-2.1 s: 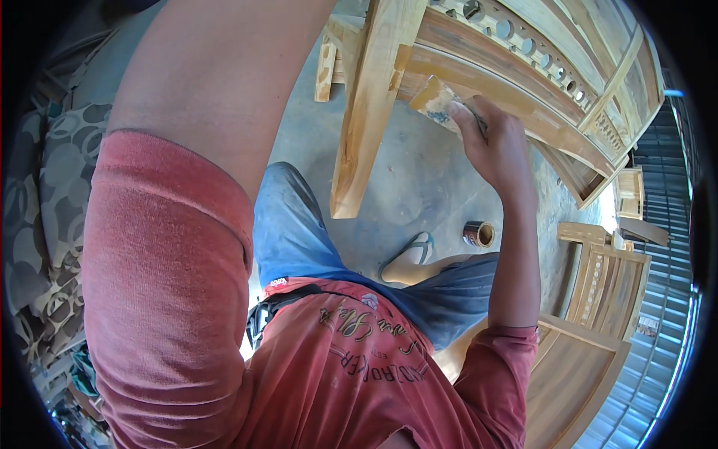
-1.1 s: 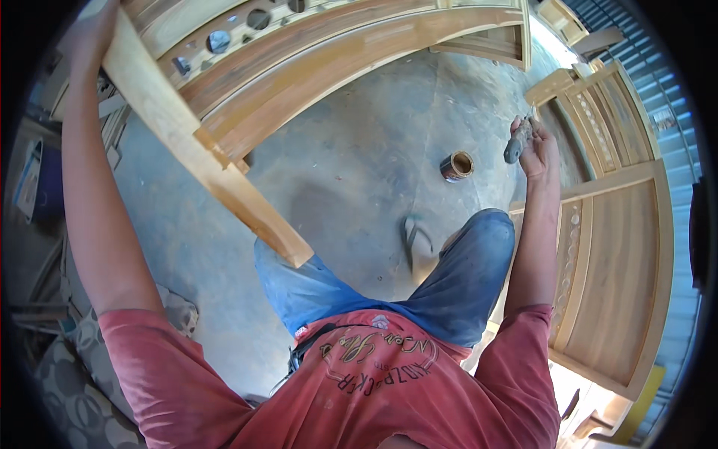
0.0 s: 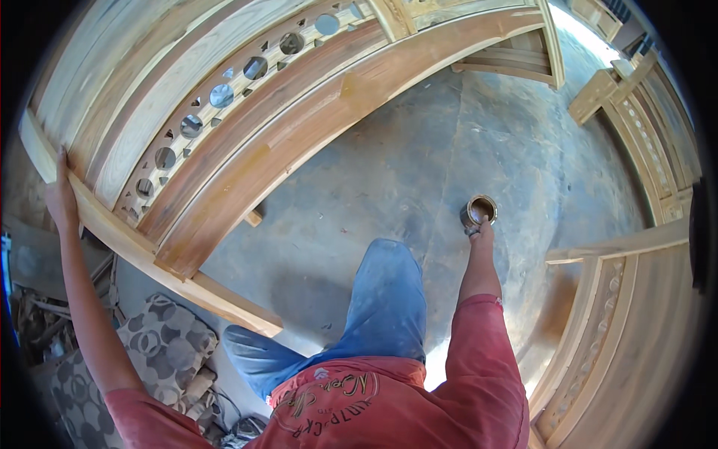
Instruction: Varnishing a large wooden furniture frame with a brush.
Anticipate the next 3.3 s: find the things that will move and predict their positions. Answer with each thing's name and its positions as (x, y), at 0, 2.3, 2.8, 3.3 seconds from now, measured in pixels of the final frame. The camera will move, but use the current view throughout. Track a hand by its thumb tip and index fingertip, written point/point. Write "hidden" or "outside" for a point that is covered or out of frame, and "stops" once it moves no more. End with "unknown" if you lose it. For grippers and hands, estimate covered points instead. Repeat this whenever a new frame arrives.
putty knife with gray handle: (477, 222) (452, 263) (445, 257) (472, 274)
right hand: (485, 215)/(476, 217) (453, 261)/(448, 268) (455, 263)/(453, 265) (474, 283)/(470, 278)

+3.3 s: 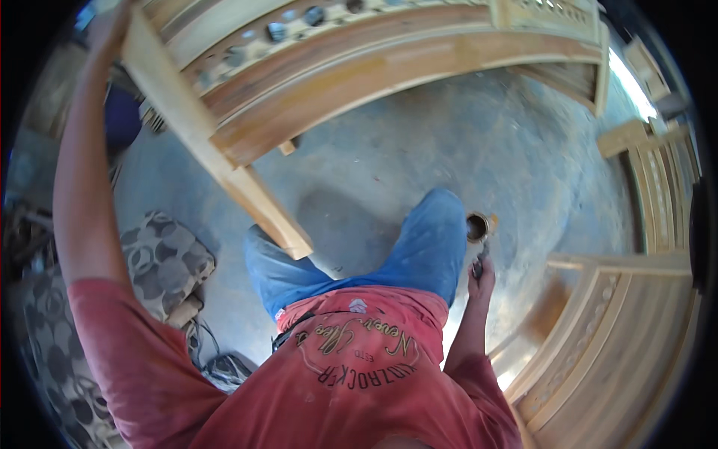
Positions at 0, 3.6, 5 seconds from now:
putty knife with gray handle: (485, 249) (350, 106) (428, 87)
left hand: outside/(115, 17) (112, 18)/(105, 36) outside/(114, 20)
right hand: (485, 258)/(481, 252) (356, 132)/(343, 95) (421, 109)/(422, 73)

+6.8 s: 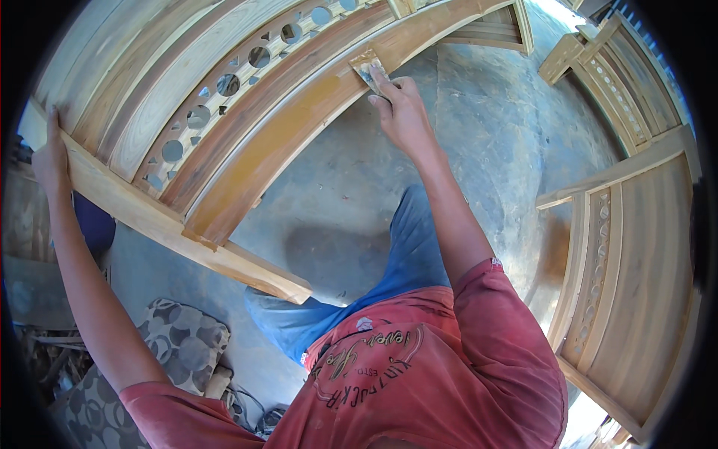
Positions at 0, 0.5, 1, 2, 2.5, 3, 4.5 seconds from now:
putty knife with gray handle: (378, 83) (371, 93) (400, 94) (405, 91) (410, 123) (341, 142) (368, 125)
left hand: (57, 111)/(56, 147) (69, 100)/(73, 135) unknown
right hand: (377, 99)/(369, 73) (372, 111)/(365, 87) (393, 67)/(392, 74) (403, 105)/(402, 79) (397, 96)/(398, 82) (331, 113)/(331, 110) (359, 101)/(358, 104)

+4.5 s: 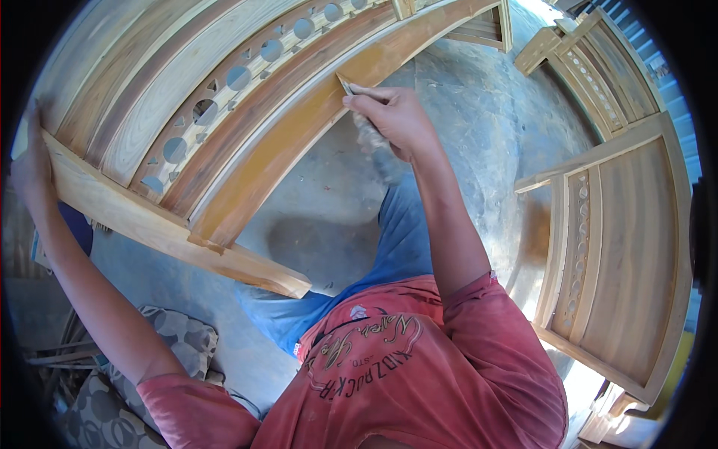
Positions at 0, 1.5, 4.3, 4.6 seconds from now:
putty knife with gray handle: (363, 118) (394, 92) (338, 114) (358, 127)
right hand: (357, 95)/(353, 98) (399, 105)/(394, 89) (341, 132)/(332, 105) (360, 134)/(354, 108)

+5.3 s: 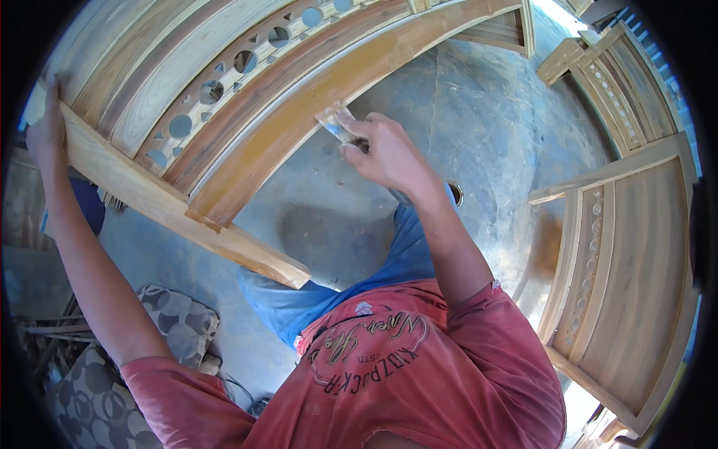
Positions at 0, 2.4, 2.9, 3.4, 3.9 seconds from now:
putty knife with gray handle: (347, 131) (355, 121) (351, 116) (388, 107) (422, 74)
left hand: (60, 80)/(49, 122) (62, 77)/(53, 120) (72, 63)/(62, 104) unknown
right hand: (353, 144)/(347, 115) (356, 138)/(352, 109) (353, 136)/(349, 109) (384, 122)/(386, 95) (419, 86)/(418, 62)

